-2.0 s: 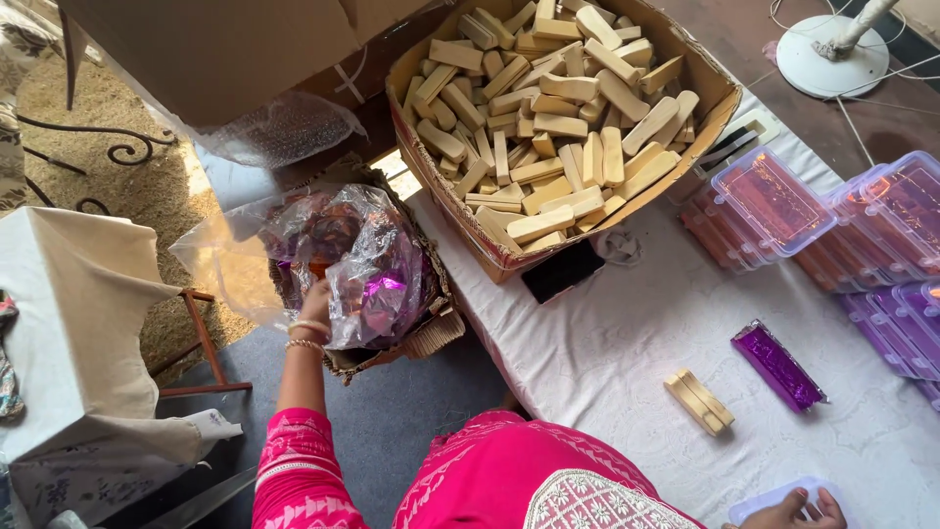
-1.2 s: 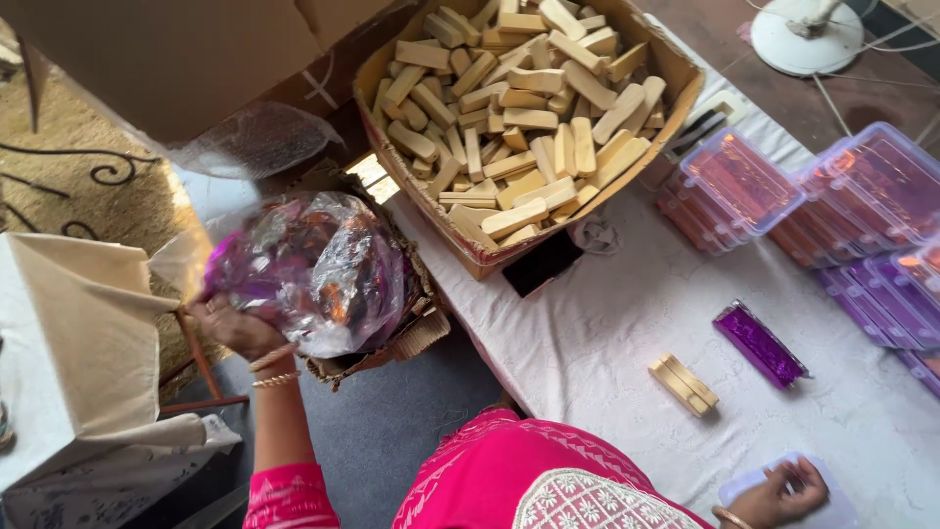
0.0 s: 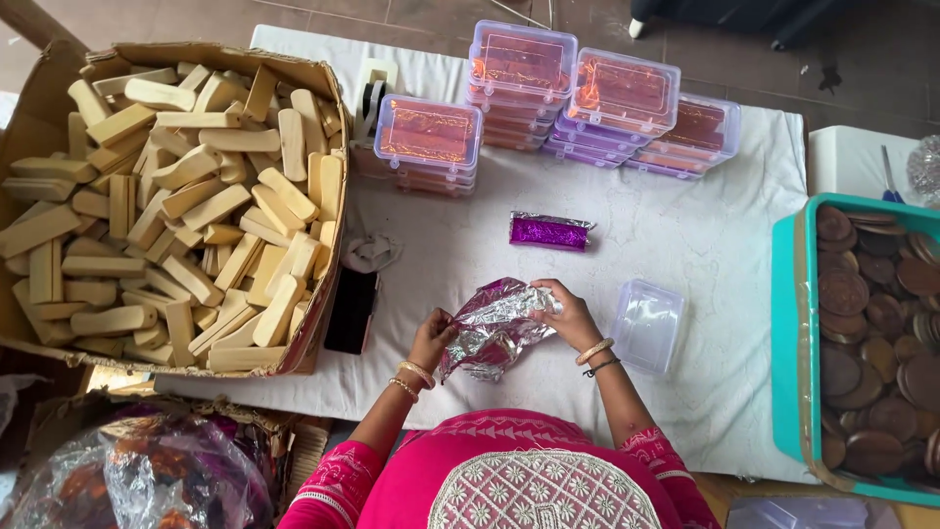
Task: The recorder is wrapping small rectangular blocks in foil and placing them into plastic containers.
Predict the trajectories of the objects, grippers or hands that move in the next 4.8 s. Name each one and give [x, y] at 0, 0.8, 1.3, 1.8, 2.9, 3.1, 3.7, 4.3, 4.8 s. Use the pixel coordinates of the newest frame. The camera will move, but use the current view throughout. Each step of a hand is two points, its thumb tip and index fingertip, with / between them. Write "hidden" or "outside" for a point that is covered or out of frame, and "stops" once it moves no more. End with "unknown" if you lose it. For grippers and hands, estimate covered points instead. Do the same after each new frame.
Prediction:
purple and silver foil sheet: [495, 326] [486, 332] [492, 324] [527, 315] [539, 323] [538, 324] [530, 330] stops
small stack of wooden blocks: [539, 304] [547, 312] [565, 310] [592, 309] [537, 302] [535, 305] [534, 309] [542, 309] hidden
left hand: [458, 327]/[454, 327] [482, 362]/[494, 335] [489, 358]/[491, 319] [533, 346]/[529, 308] [515, 369]/[516, 329] [500, 352]/[499, 326] [516, 274]/[518, 271] [516, 297]/[521, 292] [512, 311]/[517, 301]
right hand: [529, 310]/[534, 284] [551, 299]/[553, 281] [565, 330]/[572, 300] [593, 331]/[610, 305] [547, 319]/[551, 289] [546, 323]/[548, 292] [545, 325]/[547, 295] [561, 306]/[579, 262] [569, 320]/[569, 311]

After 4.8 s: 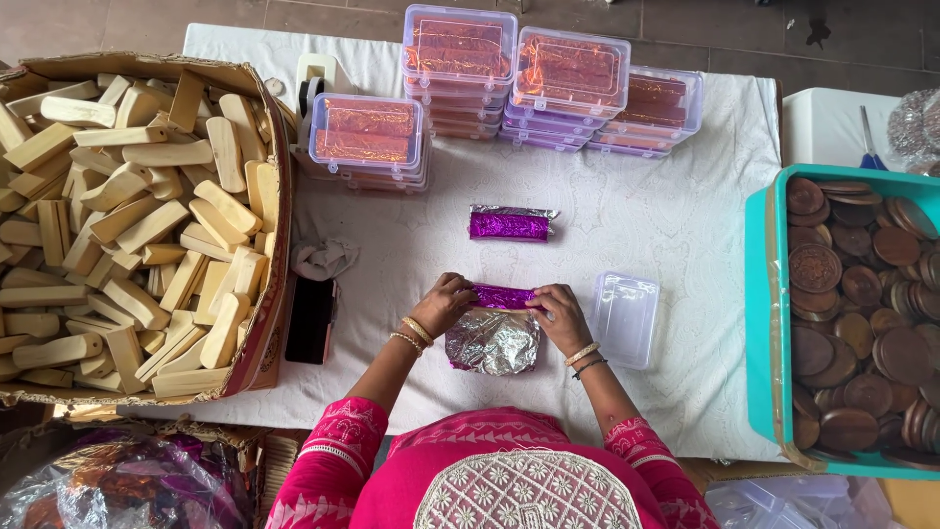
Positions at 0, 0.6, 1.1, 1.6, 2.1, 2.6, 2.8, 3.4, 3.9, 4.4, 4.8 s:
left hand: [471, 306]/[476, 295] [474, 299]/[471, 292] [494, 312]/[492, 298] [491, 312]/[491, 299] [491, 311]/[491, 298] [490, 307]/[491, 289] [490, 309]/[494, 279] [485, 322]/[487, 290] [475, 326]/[481, 299] stops
right hand: [529, 312]/[529, 303] [524, 317]/[526, 307] [542, 316]/[545, 311] [508, 306]/[508, 281] [566, 292]/[559, 281] [512, 310]/[512, 283] [512, 310]/[513, 287] [510, 324]/[514, 294] [507, 333]/[513, 299] [514, 333]/[506, 302] [516, 332]/[507, 305]

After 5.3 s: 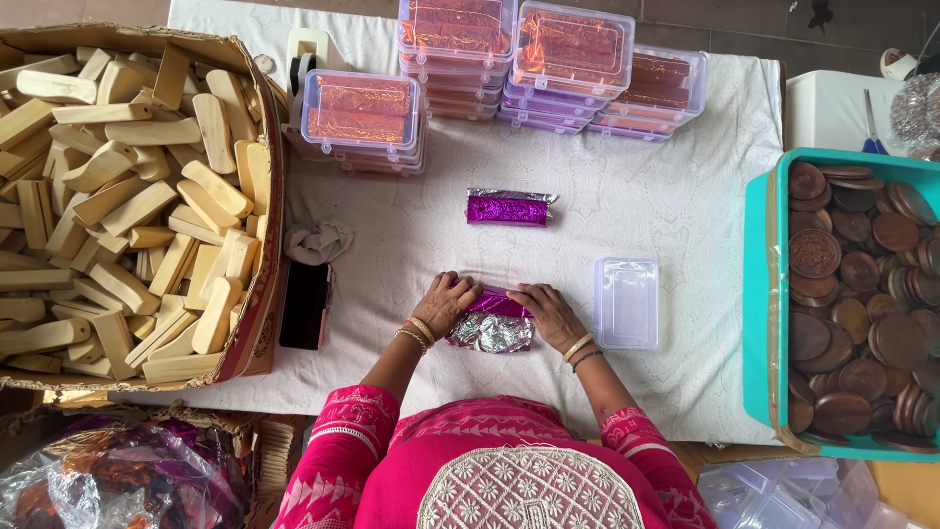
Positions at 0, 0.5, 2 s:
left hand: [470, 310]/[482, 283] [467, 314]/[483, 283] [479, 333]/[483, 320]
right hand: [531, 313]/[508, 290] [504, 314]/[501, 294] [505, 332]/[503, 314]

